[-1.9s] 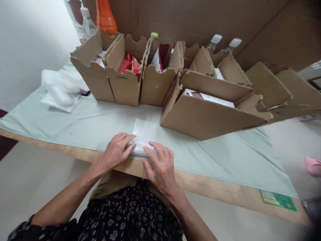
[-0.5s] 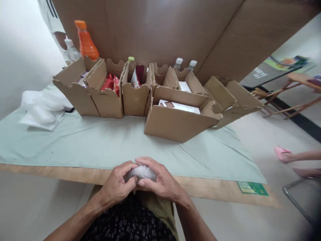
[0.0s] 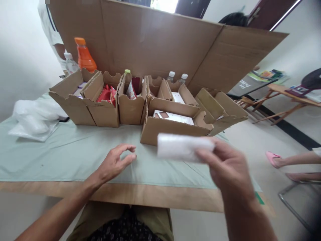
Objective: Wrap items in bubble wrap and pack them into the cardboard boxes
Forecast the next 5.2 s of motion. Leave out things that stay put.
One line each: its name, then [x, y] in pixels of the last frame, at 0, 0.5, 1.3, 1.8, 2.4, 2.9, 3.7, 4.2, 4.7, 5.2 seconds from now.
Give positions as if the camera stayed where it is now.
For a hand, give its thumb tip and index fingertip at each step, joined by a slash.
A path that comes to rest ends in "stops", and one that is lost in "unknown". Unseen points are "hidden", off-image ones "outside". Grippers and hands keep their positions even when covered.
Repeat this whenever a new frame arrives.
rolled bubble wrap: [185, 147] [157, 108] [153, 112] [151, 113] [153, 114] [153, 114] hidden hidden hidden hidden
cardboard bin holding a white carton: [173, 125] [173, 125] [173, 125] [173, 125] [174, 128] [147, 131] [206, 143] [208, 140] [214, 141] [215, 127]
left hand: [133, 155]/[136, 150] [134, 147]/[137, 146] [134, 147]/[138, 147] [134, 147]/[137, 147] [158, 140]/[152, 121] [127, 159]/[118, 140] [188, 198]/[195, 169] [200, 204]/[210, 175] [210, 200]/[219, 173] [210, 172]/[212, 151]
right hand: [192, 147]/[189, 144] [161, 104]/[160, 103] [151, 108]/[152, 111] [153, 105]/[154, 109] [187, 142]/[189, 133] [172, 154]/[177, 135] [227, 139]/[224, 128] [226, 137]/[214, 125] [221, 134]/[206, 133] [232, 143]/[215, 138]

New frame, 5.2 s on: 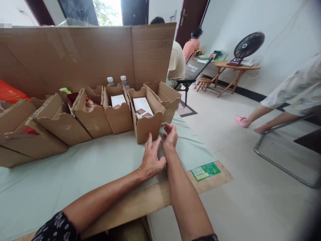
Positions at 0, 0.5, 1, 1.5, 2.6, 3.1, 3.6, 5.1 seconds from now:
cardboard bin holding a white carton: [146, 116] [139, 103] stops
cardboard bin holding a white carton: [118, 109] [118, 109] [118, 109] [118, 109] [143, 168] [102, 136] [110, 130] [84, 138]
left hand: [162, 159]/[160, 138] [156, 147]/[157, 135] [108, 186]/[116, 177] [105, 190]/[114, 179] [98, 194]/[95, 165] [79, 162]/[75, 145] [87, 163]/[74, 143] outside
right hand: [175, 124]/[165, 124] [172, 124]/[165, 124] [145, 127]/[145, 125] [127, 120]/[129, 111] [166, 207]/[176, 178] [122, 149]/[128, 138] [124, 154]/[130, 151] unknown

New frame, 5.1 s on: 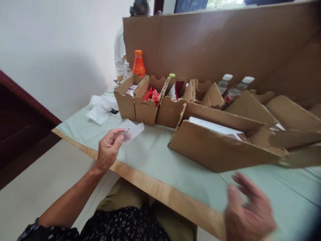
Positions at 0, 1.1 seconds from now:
bubble wrap sheet: [130, 131] [160, 175]
left hand: [124, 134]/[125, 130] [159, 168]/[156, 167]

